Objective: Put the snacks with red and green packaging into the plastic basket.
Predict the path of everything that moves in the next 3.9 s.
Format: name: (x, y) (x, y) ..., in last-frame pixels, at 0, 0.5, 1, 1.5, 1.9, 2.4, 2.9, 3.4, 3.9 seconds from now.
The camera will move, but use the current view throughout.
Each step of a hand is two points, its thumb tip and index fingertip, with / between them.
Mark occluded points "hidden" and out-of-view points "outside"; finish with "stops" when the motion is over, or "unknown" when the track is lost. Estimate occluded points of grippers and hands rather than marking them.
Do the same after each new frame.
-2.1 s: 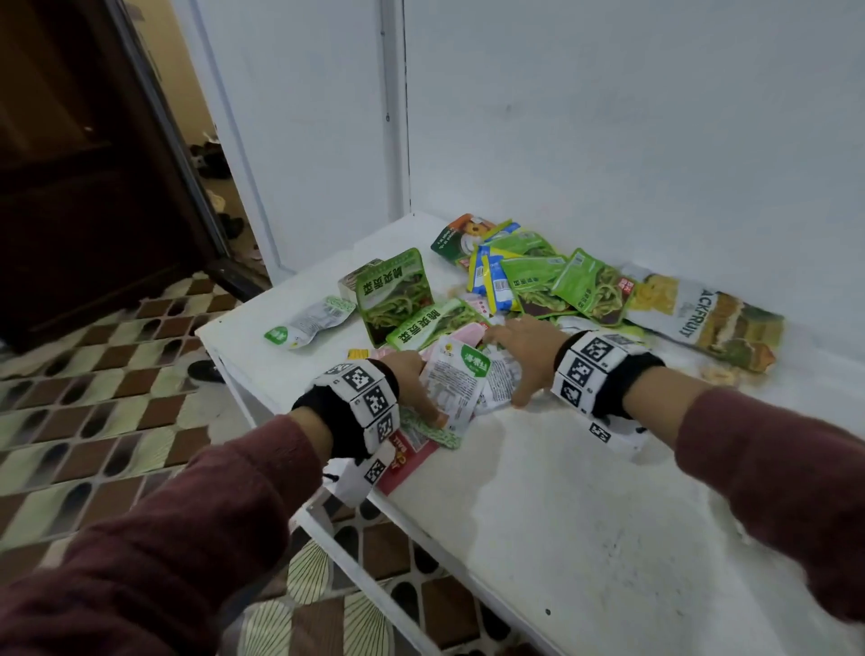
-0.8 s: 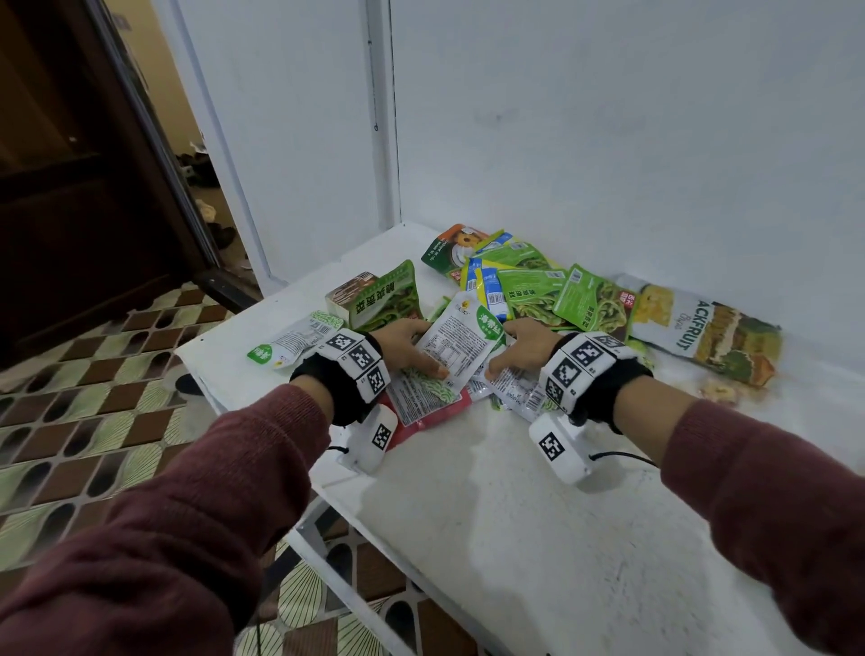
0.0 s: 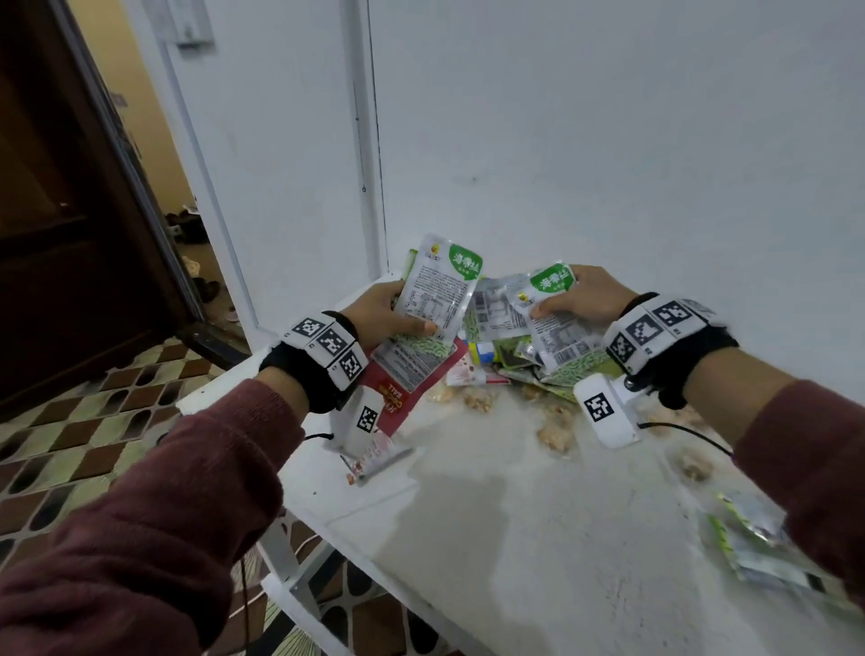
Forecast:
red Jomei cocoa ball pouch: (406, 379) (507, 341) outside outside outside outside stops
white and green seaweed packet: (438, 291) (557, 223) outside outside outside outside stops
white and green seaweed packet: (558, 322) (822, 286) hidden hidden hidden outside outside stops
white and green seaweed packet: (497, 308) (683, 239) outside outside outside outside outside outside outside
green vegetable snack packet: (409, 268) (514, 188) outside outside outside outside outside stops
green Pandan cake packet: hidden (719, 320) outside outside outside outside stops
left hand: (435, 329)/(437, 309) (555, 280)/(563, 248) outside outside outside outside outside outside outside
right hand: (532, 315)/(529, 292) (728, 257)/(734, 242) outside unknown

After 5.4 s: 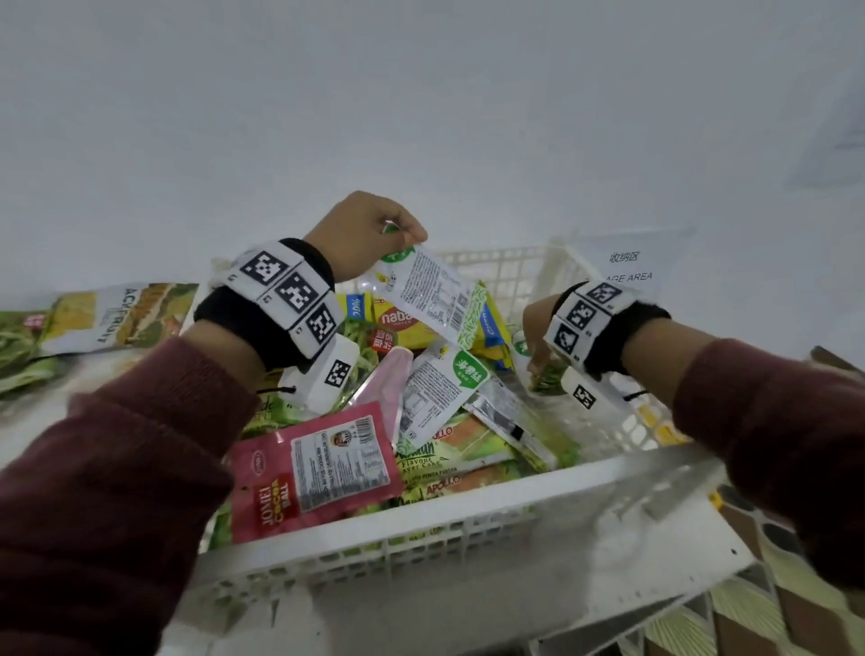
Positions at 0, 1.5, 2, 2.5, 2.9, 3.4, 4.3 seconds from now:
white and green seaweed packet: (430, 291) (547, 323) (533, 363) (553, 349) (544, 354) stops
white and green seaweed packet: (435, 392) (435, 392) (435, 392) (435, 392) (435, 392) (456, 393) (536, 297)
white and green seaweed packet: (532, 363) (564, 370) hidden hidden hidden hidden hidden
left hand: (415, 234)/(426, 238) (543, 286)/(532, 267) (523, 384)/(497, 353) (554, 332)/(535, 300) (459, 304)/(451, 289) (453, 437)/(427, 379) (415, 342)/(410, 306)
right hand: (530, 372)/(545, 349) (597, 310)/(605, 273) (601, 308)/(615, 302) (602, 309)/(620, 315) (534, 295)/(503, 275) (479, 397)/(498, 371) (533, 263)/(520, 239)

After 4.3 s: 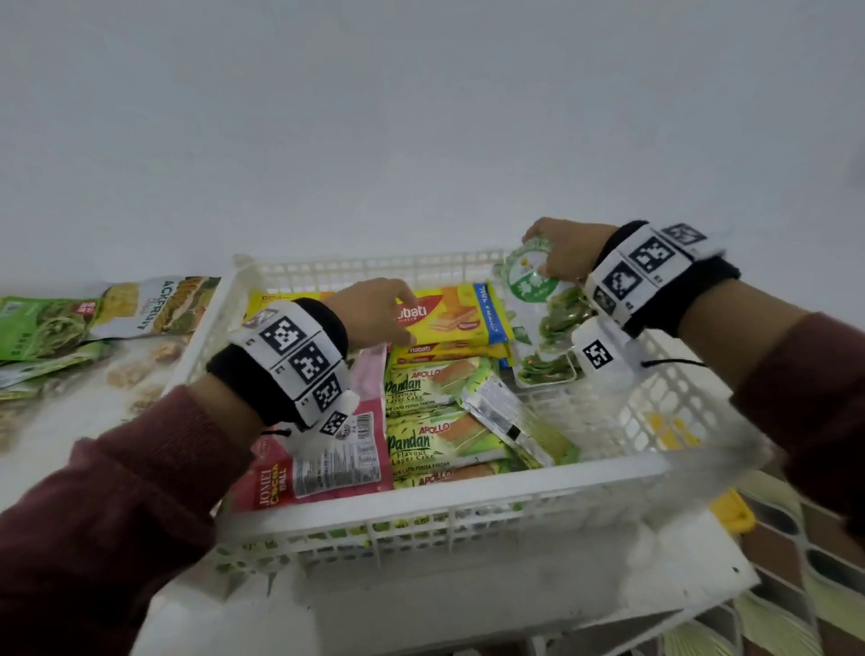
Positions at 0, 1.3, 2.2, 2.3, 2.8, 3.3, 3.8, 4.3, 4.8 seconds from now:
white and green seaweed packet: (541, 298) (541, 342) stops
green vegetable snack packet: hidden hidden (584, 433) (581, 435) (574, 428) (582, 377) (572, 433) (563, 427) (563, 427)
green Pandan cake packet: (519, 422) (519, 422) (519, 422) (519, 422) (519, 422) (519, 422) (511, 426) (503, 430) (488, 353)
left hand: (416, 338)/(415, 303) (392, 348)/(378, 321) (658, 420)/(635, 399) (647, 427)/(633, 412) (569, 466)/(585, 378) (582, 368)/(620, 358) (571, 457)/(576, 393) (511, 419)/(524, 384) (479, 342)/(507, 312)
right hand: (539, 263)/(528, 239) (565, 259)/(560, 229) (611, 297)/(615, 285) (611, 298)/(614, 284) (610, 298)/(610, 282) (608, 300)/(610, 282) (608, 299)/(611, 286) (607, 299)/(609, 284) (580, 282)/(583, 262)

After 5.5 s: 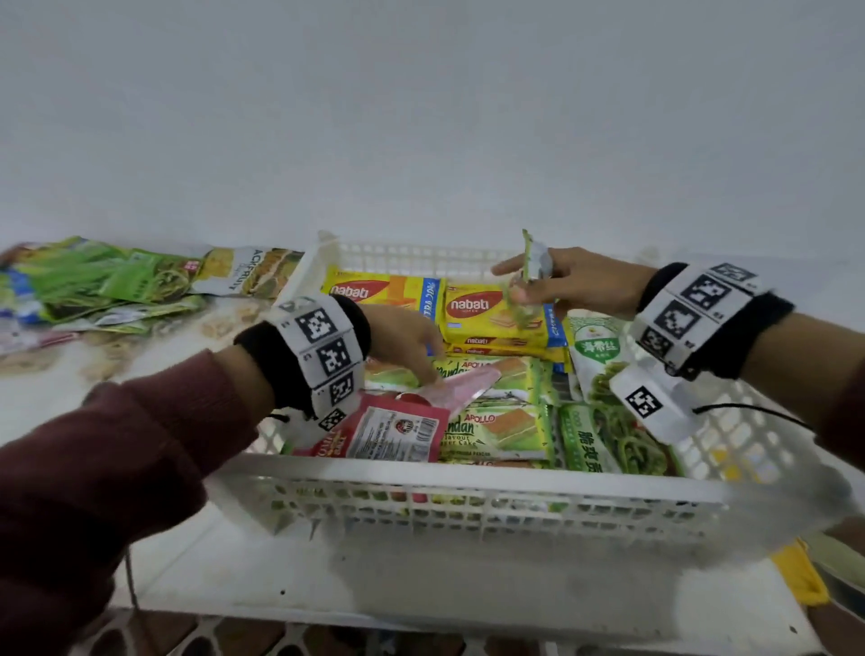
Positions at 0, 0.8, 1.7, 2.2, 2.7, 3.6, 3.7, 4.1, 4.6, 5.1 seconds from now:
red Jomei cocoa ball pouch: (383, 431) (375, 436) (424, 365) (522, 352) (549, 366) (633, 456) (630, 454) (626, 448) stops
pink cone-shaped snack packet: (459, 390) (459, 390) (500, 280) (632, 308) (602, 367) (608, 359) (608, 358) stops
green Pandan cake packet: (532, 275) (481, 327) (469, 371) (469, 371) (469, 371) hidden hidden hidden (480, 379) (501, 373)
left hand: (446, 381)/(444, 360) (417, 412)/(408, 406) (459, 299)/(457, 307) (505, 278)/(524, 266) (505, 331)/(535, 313) (645, 420)/(646, 408) (648, 430)/(641, 398) (643, 322)/(635, 307) (394, 375)/(394, 362) (563, 331)/(557, 335)
right hand: (504, 298)/(487, 280) (501, 323)/(490, 291) (515, 309)/(498, 274) (620, 277)/(622, 266) (579, 326)/(573, 317) (685, 331)/(689, 305) (684, 334)/(688, 307) (680, 335)/(692, 308) (484, 382)/(450, 353) (593, 295)/(572, 268)

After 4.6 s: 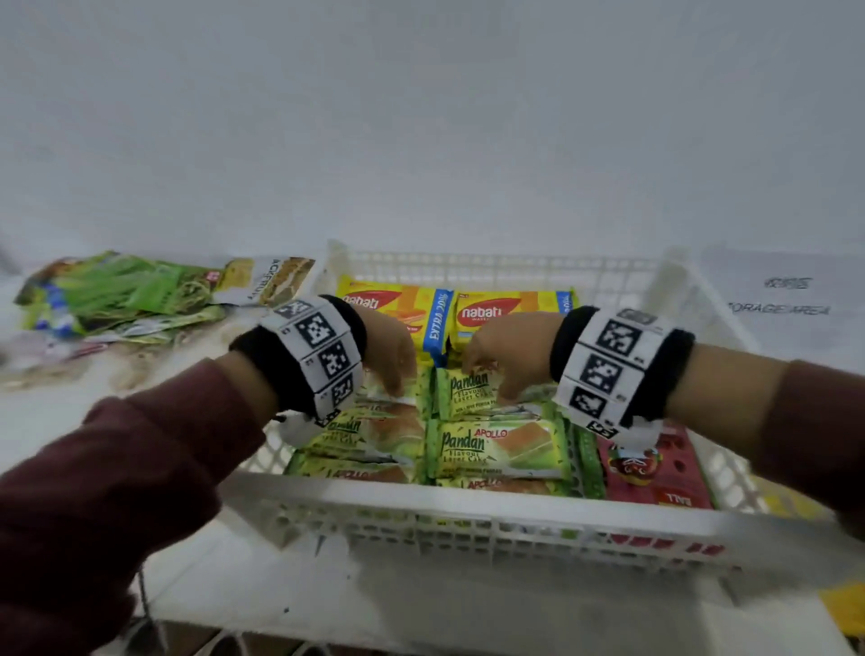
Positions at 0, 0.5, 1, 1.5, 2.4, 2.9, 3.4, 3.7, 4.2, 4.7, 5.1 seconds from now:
red Jomei cocoa ball pouch: (651, 469) (651, 469) (647, 475) (641, 398) (628, 422) (654, 465) (658, 464) (654, 457) stops
pink cone-shaped snack packet: (628, 369) (628, 369) (628, 369) hidden hidden hidden hidden (625, 386) (616, 365) (616, 384) (593, 393)
green Pandan cake packet: (489, 392) (508, 389) (508, 389) (508, 389) (508, 389) (508, 389) (508, 389) (508, 389) (508, 389) (508, 389) (482, 395)
left hand: (401, 387)/(404, 373) (577, 343)/(570, 346) (662, 468)/(662, 410) (651, 354)/(623, 357) (663, 381)/(669, 351) (661, 431)/(637, 418) (677, 442)/(681, 378) (594, 351)/(592, 315) (525, 365)/(528, 336) (466, 333)/(456, 307) (383, 295)/(381, 269)
right hand: (495, 395)/(460, 364) (609, 304)/(586, 274) (726, 356)/(732, 317) (723, 354)/(729, 324) (723, 352)/(731, 324) (724, 353)/(733, 323) (674, 273)/(664, 255) (613, 356)/(628, 341) (602, 309)/(603, 294) (614, 344)/(618, 333) (512, 392)/(523, 403)

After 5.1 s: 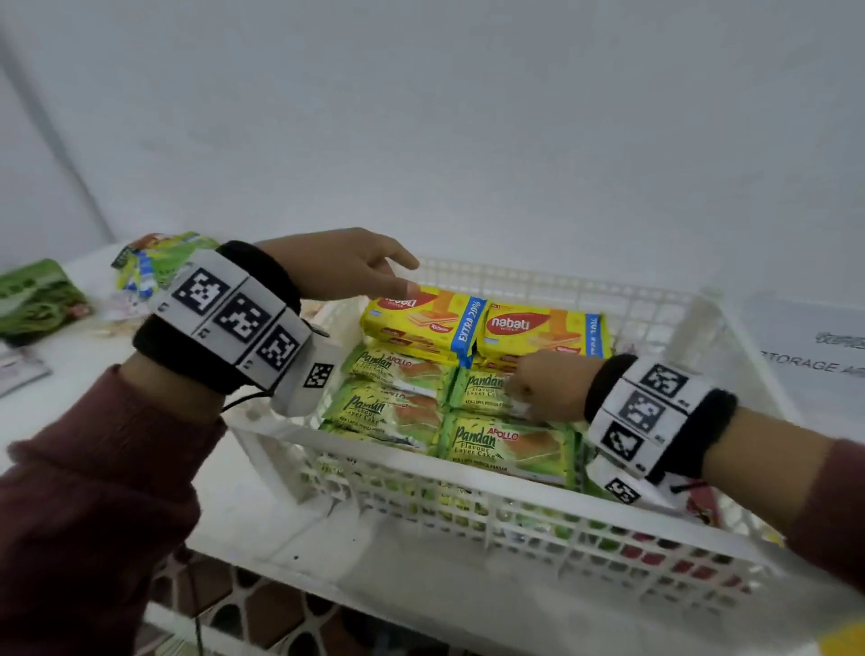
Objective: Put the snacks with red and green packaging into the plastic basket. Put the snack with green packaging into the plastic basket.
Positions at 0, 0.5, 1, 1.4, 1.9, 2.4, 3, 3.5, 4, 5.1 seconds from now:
pink cone-shaped snack packet: (603, 405) (569, 410) hidden hidden hidden hidden hidden hidden hidden hidden
bunch of green Pandan cake packets: hidden (217, 301) (217, 301) (217, 301) (221, 298) (251, 300) (197, 249) (206, 268) (183, 234) (389, 316)
green Pandan cake packet with green snack bags: hidden (280, 381) (280, 381) (268, 380) (273, 340) (244, 285) (250, 263) (260, 280) (219, 226) (503, 356)
left hand: (420, 288)/(421, 267) (113, 235)/(139, 235) (37, 297)/(59, 291) (109, 329)/(128, 322) (163, 309)/(185, 281) (208, 291)/(227, 288) (156, 229)/(166, 243) (175, 252)/(159, 243) (146, 214)/(124, 207) (344, 281)/(311, 273)
right hand: (528, 399)/(536, 410) (436, 272)/(407, 287) (169, 269)/(186, 260) (263, 342)/(280, 332) (252, 302)/(262, 301) (245, 254)/(242, 245) (255, 238)/(239, 233) (260, 262)/(262, 252) (237, 205)/(231, 199) (514, 303)/(505, 287)

